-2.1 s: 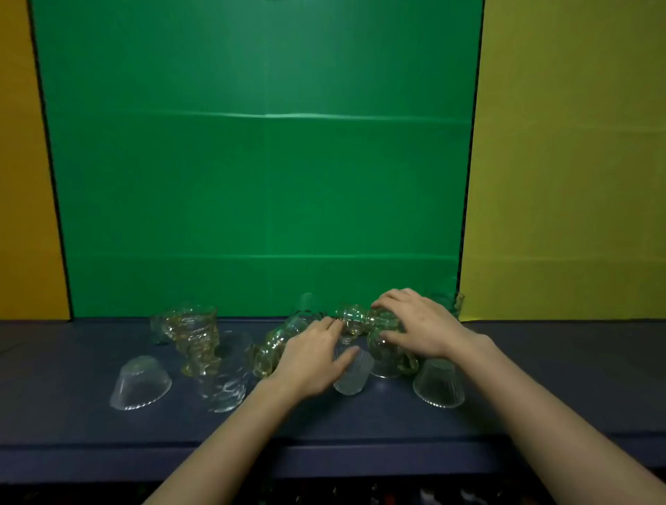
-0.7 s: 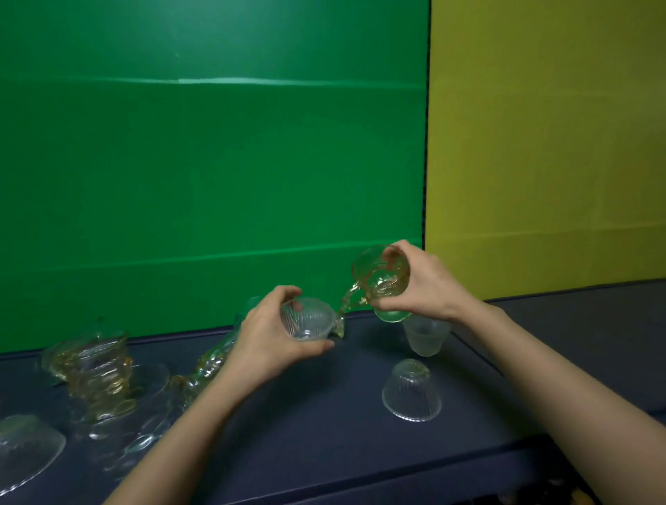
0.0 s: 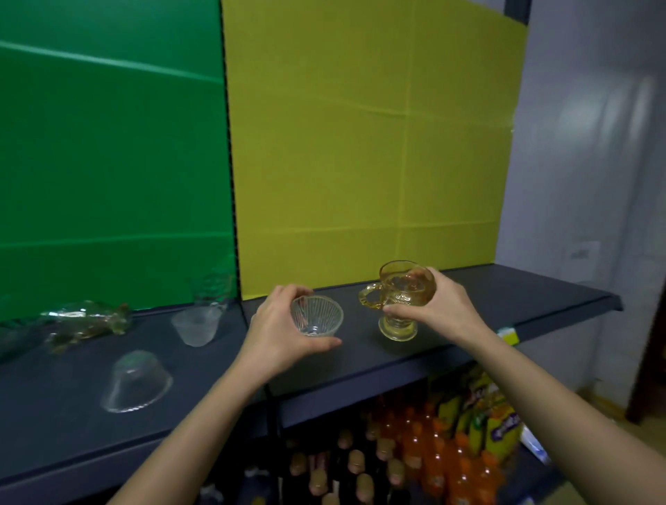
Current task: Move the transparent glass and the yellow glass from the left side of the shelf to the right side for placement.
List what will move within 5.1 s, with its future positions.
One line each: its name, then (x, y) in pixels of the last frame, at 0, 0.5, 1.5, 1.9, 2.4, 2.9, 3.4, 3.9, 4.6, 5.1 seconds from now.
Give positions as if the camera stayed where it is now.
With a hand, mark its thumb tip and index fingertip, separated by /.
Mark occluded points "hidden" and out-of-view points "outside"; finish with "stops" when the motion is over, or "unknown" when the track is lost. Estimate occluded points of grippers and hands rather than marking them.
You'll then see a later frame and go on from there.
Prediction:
small ribbed clear bowl: (316, 315) (426, 303) (468, 284) stops
yellow footed glass mug: (404, 298) (492, 294) (505, 266) stops
left hand: (341, 340)/(315, 291) (447, 320)/(417, 284) (481, 290)/(454, 271) (489, 292)/(446, 263) (449, 296)/(433, 289) (321, 428)/(289, 428) outside outside outside outside
right hand: (381, 309)/(400, 278) (476, 298)/(488, 276) (499, 269)/(500, 255) (503, 271)/(501, 252) (479, 285)/(468, 279) (357, 366)/(333, 353) (67, 444)/(43, 420) outside outside outside

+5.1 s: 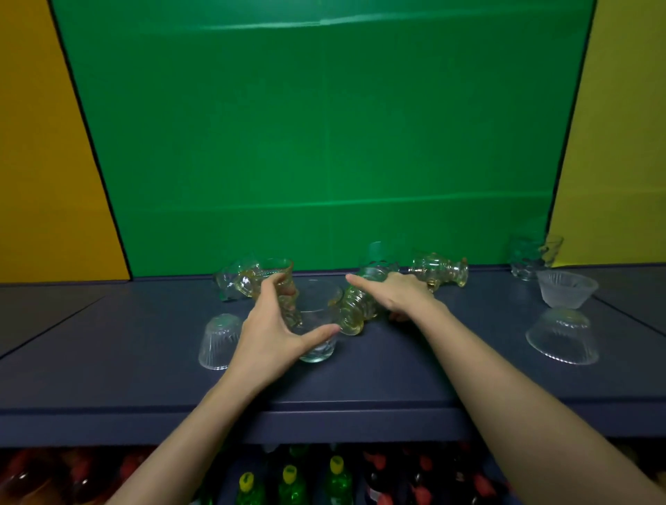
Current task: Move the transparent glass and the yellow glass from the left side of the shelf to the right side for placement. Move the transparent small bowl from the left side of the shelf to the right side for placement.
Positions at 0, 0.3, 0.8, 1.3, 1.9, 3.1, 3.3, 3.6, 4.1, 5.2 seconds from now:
clear dimpled glass tumbler: (315, 321) (311, 321) (326, 314) (554, 293) outside outside outside outside stops
yellow footed glass mug: (362, 305) (361, 311) (394, 293) outside outside outside outside outside outside hidden
left hand: (343, 329)/(294, 269) (337, 329)/(292, 267) (356, 324)/(304, 253) (630, 320)/(514, 220) outside outside outside outside outside outside
right hand: (345, 273)/(387, 286) (349, 284)/(365, 297) (379, 275)/(404, 255) (648, 258)/outside outside outside outside outside outside outside

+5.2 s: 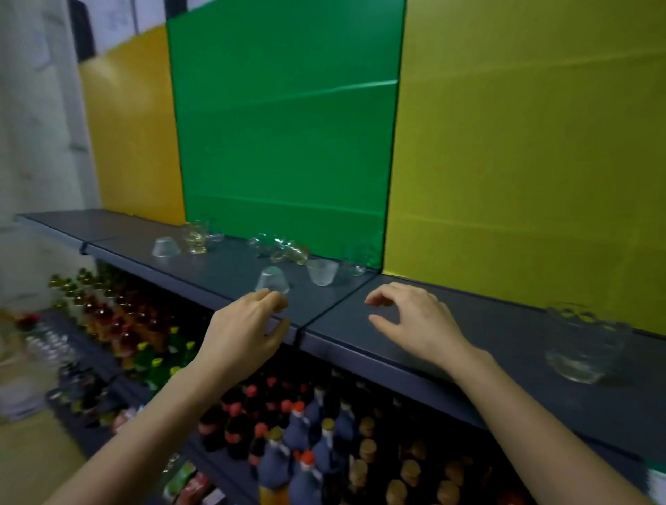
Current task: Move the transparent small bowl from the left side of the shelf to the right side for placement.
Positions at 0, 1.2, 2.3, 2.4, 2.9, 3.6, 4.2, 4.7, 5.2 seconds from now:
small ribbed clear bowl: (273, 280) (272, 280) (281, 271) (292, 276) (389, 326) outside outside outside outside
small ribbed clear bowl: (322, 272) (324, 270) (327, 283) (338, 288) (480, 362) outside outside outside outside
left hand: (292, 312)/(289, 299) (276, 281)/(285, 259) (276, 269)/(296, 266) (291, 275)/(306, 265) (392, 345)/(408, 295) outside outside outside outside
right hand: (368, 310)/(363, 298) (306, 274)/(331, 257) (303, 284)/(341, 267) (314, 290)/(351, 272) (433, 361)/(498, 331) outside outside outside outside

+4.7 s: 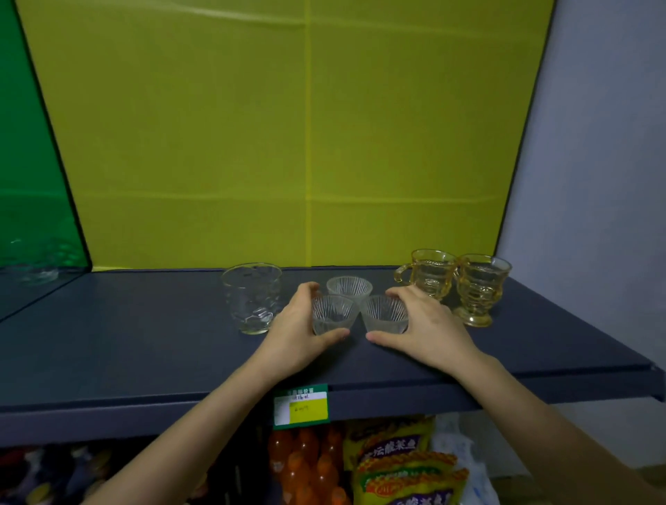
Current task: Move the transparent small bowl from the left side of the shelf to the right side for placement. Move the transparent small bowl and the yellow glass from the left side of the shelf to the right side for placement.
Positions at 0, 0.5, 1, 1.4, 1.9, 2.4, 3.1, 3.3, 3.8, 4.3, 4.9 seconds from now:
left hand: (351, 329)/(321, 282) (327, 322)/(311, 291) outside outside outside outside outside outside outside outside outside
right hand: (363, 331)/(383, 286) (368, 319)/(363, 295) (89, 408)/(75, 376) outside outside outside outside outside outside outside outside

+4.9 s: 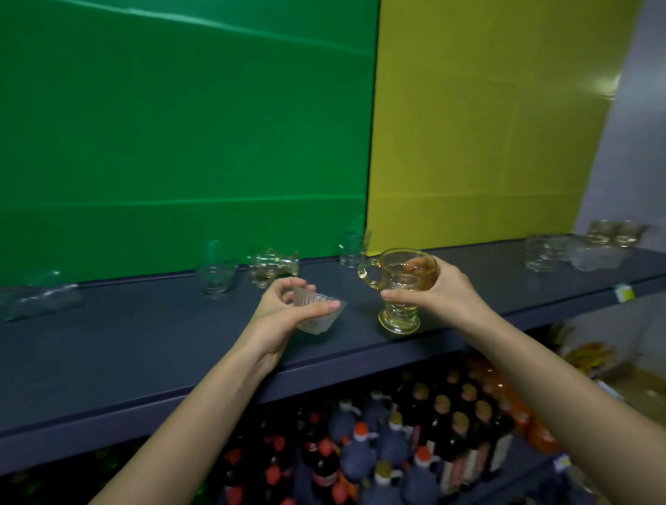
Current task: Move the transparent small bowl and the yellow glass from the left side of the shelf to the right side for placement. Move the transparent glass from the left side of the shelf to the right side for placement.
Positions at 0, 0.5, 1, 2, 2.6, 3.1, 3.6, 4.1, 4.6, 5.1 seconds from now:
small ribbed clear bowl: (317, 310) (462, 291) (516, 261) (633, 254) (616, 258) (606, 257) stops
yellow footed glass mug: (403, 291) (545, 279) (601, 259) outside (649, 242) (640, 242) (632, 243) stops
left hand: (342, 314)/(312, 282) (490, 294)/(448, 263) (534, 263)/(502, 239) (652, 264)/(626, 242) (633, 265)/(610, 245) (627, 260)/(595, 242) (629, 251)/(604, 238) (579, 263)/(561, 257) (496, 309)/(476, 303) (376, 303)/(355, 299)
right hand: (380, 295)/(399, 270) (521, 280)/(535, 261) (581, 260)/(590, 245) outside/(652, 225) (638, 242)/(633, 230) (631, 242)/(628, 230) (641, 230)/(641, 220) (594, 252)/(582, 243) (493, 281)/(479, 271) (386, 263)/(380, 244)

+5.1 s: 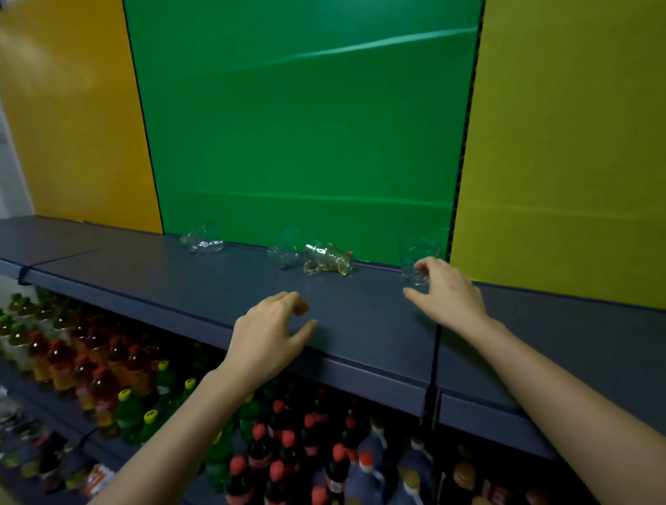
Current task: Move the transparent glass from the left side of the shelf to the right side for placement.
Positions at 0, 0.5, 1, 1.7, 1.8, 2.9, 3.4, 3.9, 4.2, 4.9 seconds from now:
clear dimpled glass tumbler: (285, 251) (285, 251) (282, 245) (287, 247) (280, 243) (535, 334) outside outside outside outside
clear dimpled glass tumbler: (419, 261) (419, 261) (405, 259) (331, 252) (326, 252) outside outside outside outside outside
left hand: (318, 311)/(307, 301) (293, 257)/(286, 251) (285, 239)/(271, 226) (293, 246)/(276, 240) (288, 243)/(270, 226) (576, 392)/(528, 288) outside outside/(665, 311) outside/(651, 307) outside/(628, 330)
right hand: (402, 285)/(415, 262) (392, 262)/(440, 255) (381, 251)/(428, 243) (301, 252)/(350, 233) (296, 252)/(347, 234) outside outside outside outside outside

